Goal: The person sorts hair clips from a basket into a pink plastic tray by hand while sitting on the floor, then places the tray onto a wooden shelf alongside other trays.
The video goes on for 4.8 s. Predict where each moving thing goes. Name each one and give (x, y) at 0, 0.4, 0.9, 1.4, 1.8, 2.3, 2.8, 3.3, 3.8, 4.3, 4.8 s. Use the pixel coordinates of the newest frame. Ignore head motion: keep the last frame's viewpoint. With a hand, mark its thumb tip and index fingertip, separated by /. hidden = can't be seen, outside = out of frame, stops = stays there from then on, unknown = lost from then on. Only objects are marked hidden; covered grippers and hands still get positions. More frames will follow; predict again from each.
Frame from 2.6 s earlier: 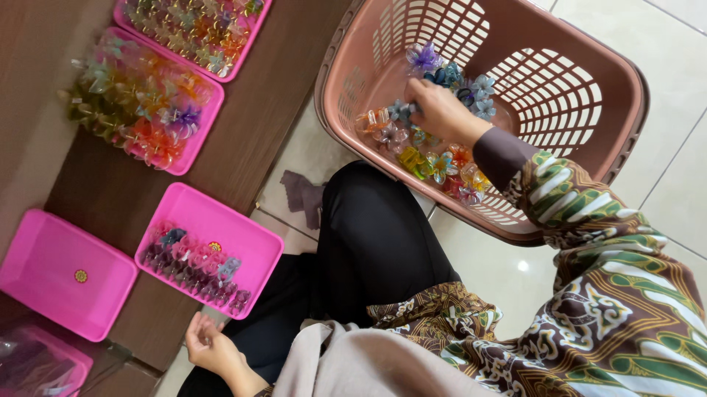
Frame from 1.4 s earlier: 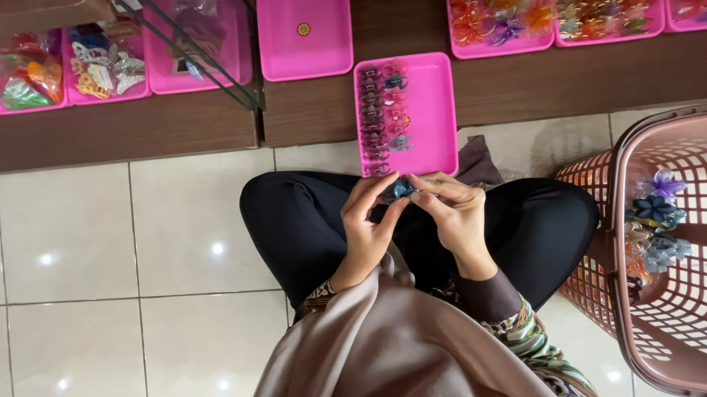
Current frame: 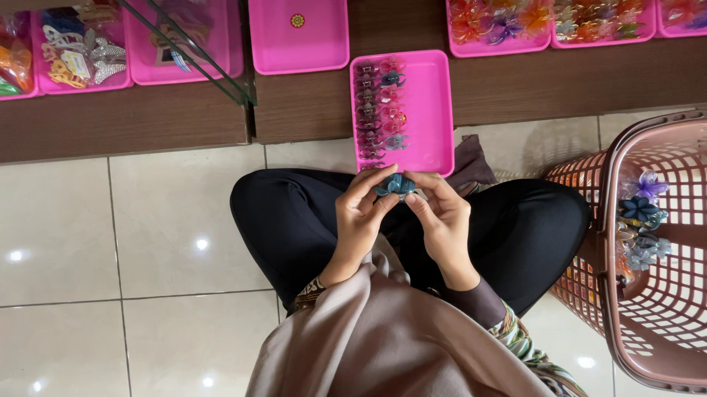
dark blue flower hair clip: (394, 185) (402, 182) (399, 183) (410, 188) (409, 190) (398, 181) (409, 165) (403, 163) stops
left hand: (402, 192)/(396, 165) (394, 192)/(393, 174) (394, 196)/(388, 172) (403, 195)/(385, 168) (416, 200)/(404, 173) (399, 188)/(390, 169) (399, 178)/(393, 164) (362, 177)/(357, 168) (365, 177)/(360, 168) (377, 179)/(373, 169) (386, 177)/(381, 171)
right hand: (405, 193)/(408, 174) (401, 196)/(415, 187) (398, 200)/(407, 187) (417, 196)/(422, 170) (422, 193)/(420, 172) (400, 200)/(417, 161) (415, 174)/(420, 155) (409, 171)/(410, 155) (407, 173)/(409, 159) (465, 175)/(469, 163) outside

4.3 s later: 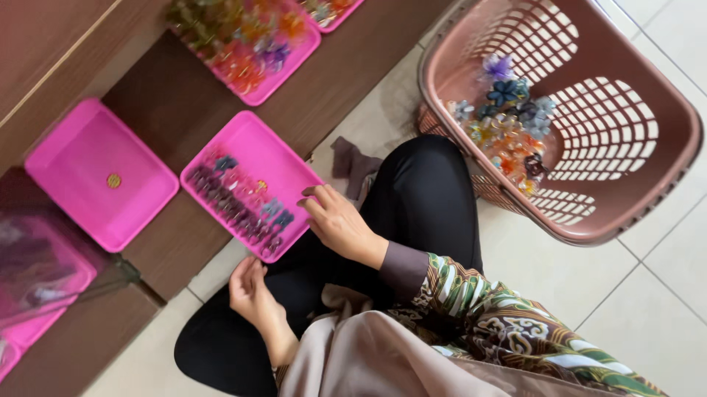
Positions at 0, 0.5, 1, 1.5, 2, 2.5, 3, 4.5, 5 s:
pale blue-grey flower hair clip: (462, 110) hidden hidden hidden hidden (470, 62) (317, 193) (285, 267) (289, 239)
left hand: (257, 265)/(248, 259) (260, 259)/(254, 256) (252, 260)/(245, 258) (246, 262)/(242, 261) (236, 275)/(232, 273) (228, 287)/(222, 280) (256, 290)/(245, 282) (276, 282)/(261, 270) (253, 288)/(237, 279)
right hand: (309, 215)/(301, 205) (510, 109)/(501, 104) (467, 110)/(461, 113) (465, 114)/(457, 104) (468, 116)/(458, 110) (480, 69)/(476, 47) (320, 207)/(309, 187) (293, 273)/(283, 261) (297, 242)/(288, 234)

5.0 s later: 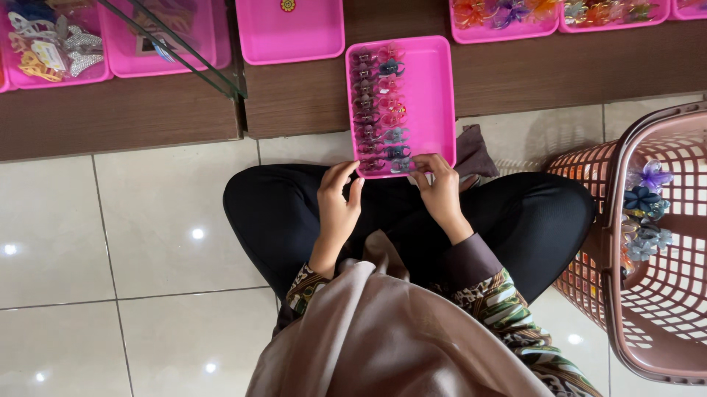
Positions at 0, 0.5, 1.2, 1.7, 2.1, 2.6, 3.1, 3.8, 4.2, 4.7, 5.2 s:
teal flower hair clip: (638, 200) (638, 200) (638, 200) (638, 200) (638, 200) (638, 200) (634, 196) (623, 185) (459, 220) (433, 229) (436, 235)
left hand: (360, 179)/(358, 161) (372, 182)/(371, 168) (382, 177)/(383, 163) (396, 171)/(397, 163) (408, 167)/(412, 159) (424, 165)/(428, 159) (423, 165)/(427, 160) (428, 189)/(434, 179) (456, 232)/(458, 204) (436, 253)/(432, 218) (443, 256)/(435, 221)
right hand: (411, 172)/(414, 160) (408, 172)/(410, 157) (420, 165)/(429, 150) (572, 201)/(570, 192) (678, 205)/(671, 211) (607, 193)/(606, 201) (618, 197)/(620, 190) (638, 203)/(676, 167) (467, 225)/(464, 190) (448, 239)/(447, 199) (442, 239)/(447, 222)

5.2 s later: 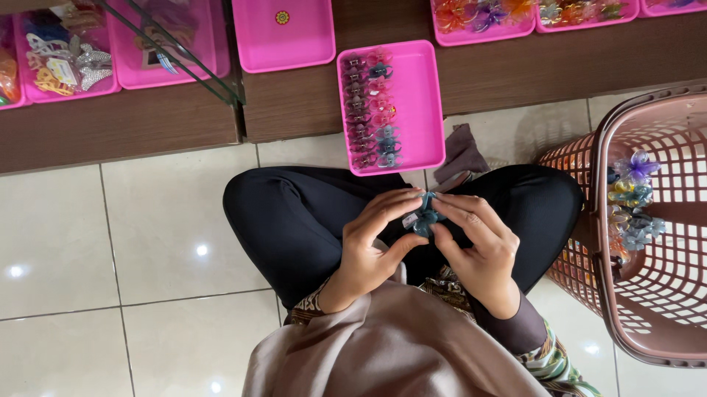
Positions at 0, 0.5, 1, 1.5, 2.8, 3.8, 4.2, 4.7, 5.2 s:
teal flower hair clip: (424, 215) (417, 203) (408, 189) (409, 190) (404, 59) stops
translucent brown flower hair clip: (611, 189) (611, 189) (611, 189) (611, 189) (611, 189) (611, 189) (611, 189) (611, 189) (585, 191)
left hand: (431, 233)/(421, 198) (414, 212)/(411, 190) (404, 201)/(397, 177) (405, 198)/(400, 177) (339, 158)/(331, 143) (373, 159)/(371, 146) (414, 170)/(413, 159) (477, 176)/(475, 168) (485, 177)/(482, 169)
right hand: (431, 219)/(434, 202) (428, 204)/(424, 188) (416, 196)/(423, 173) (405, 196)/(412, 176) (411, 67)/(409, 49) (432, 75)/(439, 56) (647, 143)/(645, 142) (624, 200)/(618, 194) (578, 193)/(573, 179)

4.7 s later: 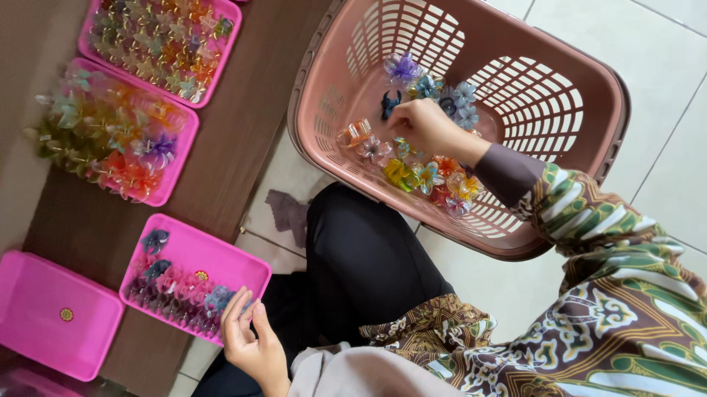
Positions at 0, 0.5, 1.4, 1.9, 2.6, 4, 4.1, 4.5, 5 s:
translucent brown flower hair clip: (373, 150) (372, 153) (273, 323) outside outside outside outside outside outside
left hand: (254, 303)/(248, 295) (259, 297)/(253, 289) (257, 384)/(252, 366) outside outside outside outside outside outside
right hand: (399, 128)/(390, 131) (374, 151)/(360, 146) (296, 317)/(269, 282) outside outside outside outside outside outside

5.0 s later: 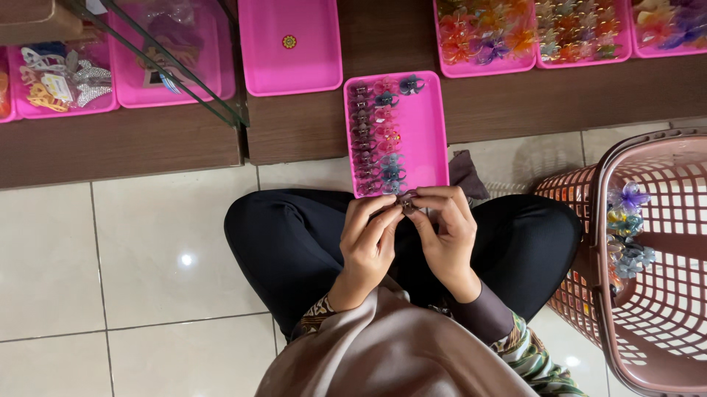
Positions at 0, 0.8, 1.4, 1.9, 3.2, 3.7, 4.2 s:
translucent brown flower hair clip: (408, 203) (415, 105) (410, 101) (410, 109) stops
left hand: (400, 209)/(400, 207) (369, 193)/(363, 185) (357, 196)/(351, 177) (361, 200)/(358, 179) (367, 214)/(369, 188) (368, 215)/(368, 190) (374, 213)/(372, 189)
right hand: (408, 207)/(413, 197) (417, 109)/(422, 97) (412, 107)/(418, 97) (437, 127)/(452, 112) (633, 264)/(620, 267) (603, 315)/(600, 310) (580, 310)/(575, 309)

